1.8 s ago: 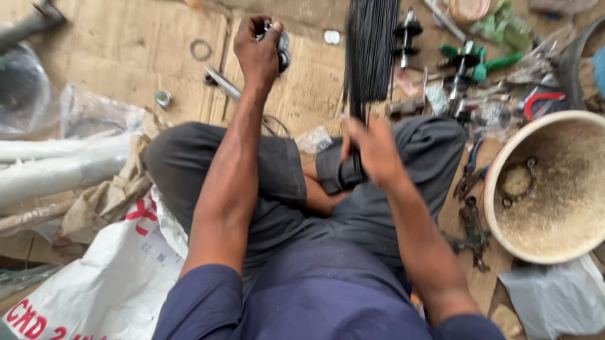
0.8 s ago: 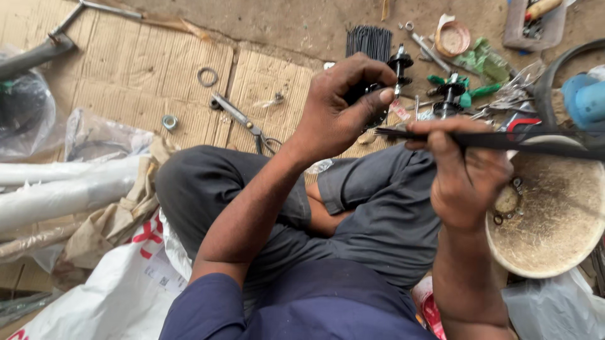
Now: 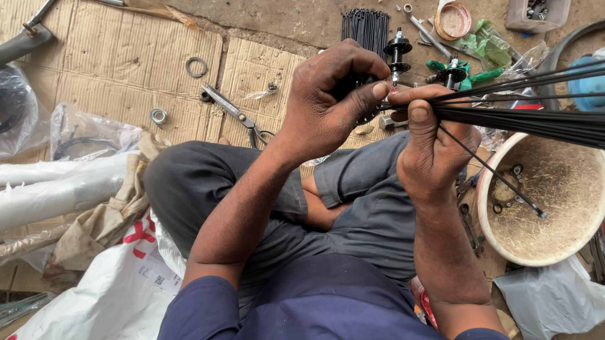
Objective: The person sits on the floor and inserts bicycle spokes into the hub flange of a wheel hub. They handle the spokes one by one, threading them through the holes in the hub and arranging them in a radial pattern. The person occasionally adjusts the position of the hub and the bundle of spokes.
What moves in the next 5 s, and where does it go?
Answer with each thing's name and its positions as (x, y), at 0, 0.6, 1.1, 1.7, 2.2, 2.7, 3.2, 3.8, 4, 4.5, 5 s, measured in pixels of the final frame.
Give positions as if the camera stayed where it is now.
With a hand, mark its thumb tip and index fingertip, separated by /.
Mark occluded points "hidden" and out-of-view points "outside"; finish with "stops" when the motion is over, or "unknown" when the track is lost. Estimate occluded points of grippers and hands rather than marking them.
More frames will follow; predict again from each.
black bicycle wheel hub: (357, 94) (356, 91) (353, 95) (351, 88) (344, 81) (345, 80) (349, 80) (350, 82) (346, 81) (324, 74) (332, 75)
bundle of black spokes: (501, 113) (494, 122) (500, 106) (428, 103) (473, 112) (473, 107) (479, 103) (472, 90) (462, 90) (459, 135) (429, 136)
left hand: (389, 90)/(383, 77) (384, 86)/(379, 80) (375, 83)/(374, 74) (373, 74)/(374, 62) (364, 62)/(369, 49) (366, 63)/(370, 50) (370, 65)/(376, 51) (374, 67)/(378, 57) (369, 67)/(373, 58) (358, 66)/(340, 52) (358, 66)/(342, 57)
right hand: (418, 101)/(405, 99) (399, 96)/(395, 93) (435, 98)/(422, 88) (380, 106)/(384, 101) (415, 100)/(414, 88) (422, 93)/(417, 82) (432, 92)/(427, 80) (414, 83)/(409, 82) (395, 86)/(397, 80) (429, 161)/(425, 159) (393, 152)/(387, 151)

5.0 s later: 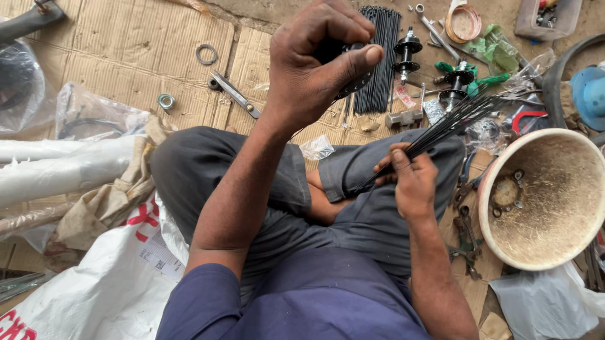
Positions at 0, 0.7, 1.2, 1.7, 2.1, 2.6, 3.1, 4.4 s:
black bicycle wheel hub: (348, 64) (341, 57) (338, 53) (317, 51) (317, 48) (329, 60) stops
bundle of black spokes: (435, 135) (477, 79) (474, 75) (369, 105) (391, 73) (471, 48) (467, 42) (449, 32)
single black spoke: (380, 175) (367, 173) stops
left hand: (376, 55)/(360, 45) (366, 33)/(370, 22) (363, 34)/(369, 25) (317, 7)/(320, 27) (347, 23)/(329, 23) (349, 31)/(340, 27) (346, 31)/(346, 26) (360, 41)/(345, 40)
right hand: (398, 150)/(392, 148) (439, 72)/(435, 62) (391, 67)/(391, 62) (342, 112)/(337, 112) (374, 95)/(367, 100) (418, 70)/(411, 65) (409, 68)/(403, 62) (402, 61)/(398, 60)

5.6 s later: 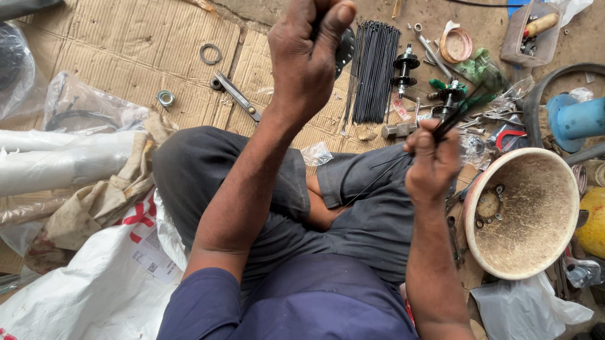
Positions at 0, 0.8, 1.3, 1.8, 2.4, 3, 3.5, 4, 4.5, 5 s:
black bicycle wheel hub: (338, 45) (344, 71) (366, 81) (369, 79) (362, 76) (358, 70) (359, 69) (359, 70) (360, 70) (366, 71)
bundle of black spokes: (452, 120) (432, 134) (488, 162) (485, 126) (465, 139) (468, 123) (473, 101) (476, 96) (473, 91) (486, 90)
left hand: (346, 13)/(347, 12) (369, 59)/(355, 64) (391, 56)/(386, 51) (400, 60)/(390, 52) (392, 59)/(383, 50) (390, 51)/(381, 45) (393, 58)/(382, 48) (391, 56)/(381, 47) (391, 58)/(383, 49) (388, 48)/(388, 38)
right hand: (425, 134)/(422, 129) (406, 167)/(398, 162) (451, 165)/(439, 158) (445, 113)/(441, 100) (419, 115)/(413, 102) (436, 102)/(426, 96) (442, 85)/(424, 80) (450, 83)/(427, 79) (442, 76)/(427, 75) (454, 82)/(441, 78)

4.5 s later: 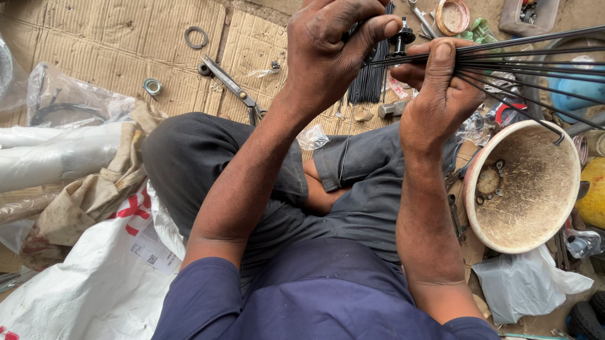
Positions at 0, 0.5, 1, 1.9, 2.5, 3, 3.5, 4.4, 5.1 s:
black bicycle wheel hub: (359, 42) (367, 43) (363, 43) (355, 49) (358, 56) (350, 62) (346, 58) (352, 54) (356, 53)
bundle of black spokes: (482, 62) (497, 60) (480, 57) (492, 57) (416, 50) (488, 60) (394, 57) (498, 51) (442, 23)
left hand: (393, 27)/(384, 18) (390, 16)/(389, 6) (384, 16)/(387, 9) (372, 10)/(374, 21) (375, 12)/(384, 12) (361, 18)/(371, 33) (361, 10)/(368, 26) (373, 18)/(370, 29) (383, 24)/(374, 28)
right hand: (448, 47)/(431, 47) (462, 51)/(448, 49) (441, 50)/(434, 48) (464, 52)/(442, 46) (406, 48)/(399, 52) (444, 50)/(424, 44) (383, 60)/(387, 62) (460, 50)/(433, 44) (421, 23)/(408, 34)

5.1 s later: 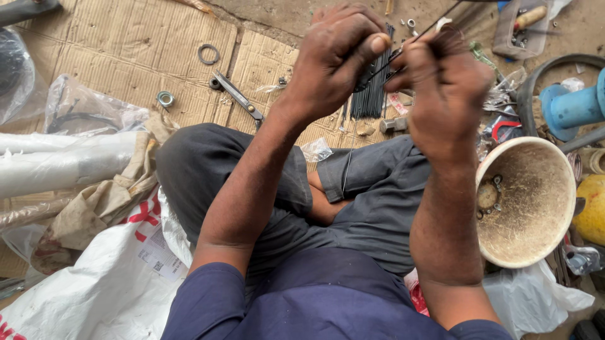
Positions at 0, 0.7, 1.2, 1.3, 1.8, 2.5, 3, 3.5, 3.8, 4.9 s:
bundle of black spokes: (437, 42) (483, 44) (481, 42) (481, 41) (465, 35) (473, 35) (445, 36) (488, 33) (420, 50) (424, 25)
left hand: (384, 43)/(375, 47) (376, 33)/(374, 34) (385, 41)/(379, 38) (384, 41)/(378, 41) (376, 27)/(370, 26) (385, 43)/(380, 40) (386, 45)/(381, 42) (387, 41)/(378, 40) (388, 43)/(377, 39) (382, 41)/(373, 36)
right hand: (418, 43)/(406, 52) (451, 47)/(423, 45) (453, 41)/(433, 45) (450, 41)/(432, 46) (443, 22)/(420, 36) (447, 33)/(424, 41) (426, 23)/(411, 39) (469, 33)/(435, 41) (406, 37)/(401, 49) (401, 27)/(401, 34)

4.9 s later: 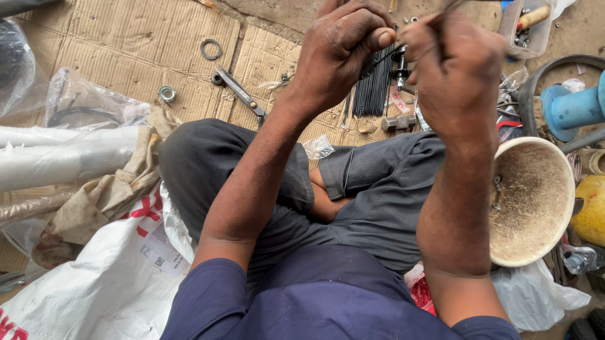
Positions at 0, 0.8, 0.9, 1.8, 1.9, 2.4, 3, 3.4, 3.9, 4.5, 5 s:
bundle of black spokes: (437, 24) (400, 68) (399, 73) (483, 78) (478, 75) (494, 58) (489, 30) (480, 35) (414, 30) (465, 35) (475, 29)
left hand: (393, 38)/(383, 34) (392, 32)/(388, 29) (392, 34)/(389, 29) (381, 32)/(374, 30) (380, 31)/(376, 28) (384, 24)/(375, 22) (382, 27)/(374, 23) (385, 27)/(379, 25) (386, 33)/(376, 29) (387, 30)/(380, 29) (387, 33)/(383, 29)
right hand: (412, 25)/(412, 32) (372, 50)/(372, 54) (371, 44)/(371, 53) (472, 18)/(470, 13) (465, 13)/(465, 7) (442, 20)/(442, 36) (506, 31)/(483, 29) (479, 32)/(463, 34) (398, 40)/(410, 52) (473, 23)/(452, 29) (490, 10)/(469, 13)

